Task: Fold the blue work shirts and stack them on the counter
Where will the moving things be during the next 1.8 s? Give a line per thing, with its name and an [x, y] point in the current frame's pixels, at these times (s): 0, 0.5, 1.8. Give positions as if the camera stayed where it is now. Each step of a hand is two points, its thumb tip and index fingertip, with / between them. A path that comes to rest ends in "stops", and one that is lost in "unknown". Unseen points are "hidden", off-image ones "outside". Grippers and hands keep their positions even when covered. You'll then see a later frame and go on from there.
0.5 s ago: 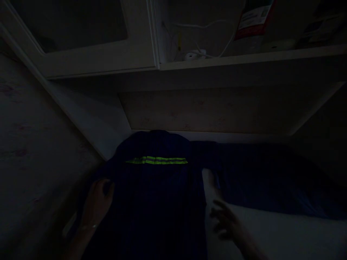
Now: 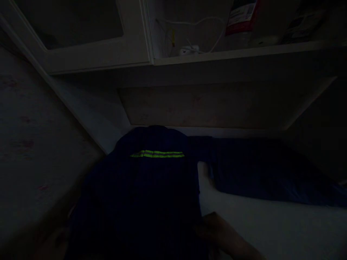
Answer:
blue work shirt with long reflective stripe: [144, 195] [149, 185] [149, 185]
right hand: [194, 230]/[205, 248] [216, 203]/[218, 212] outside

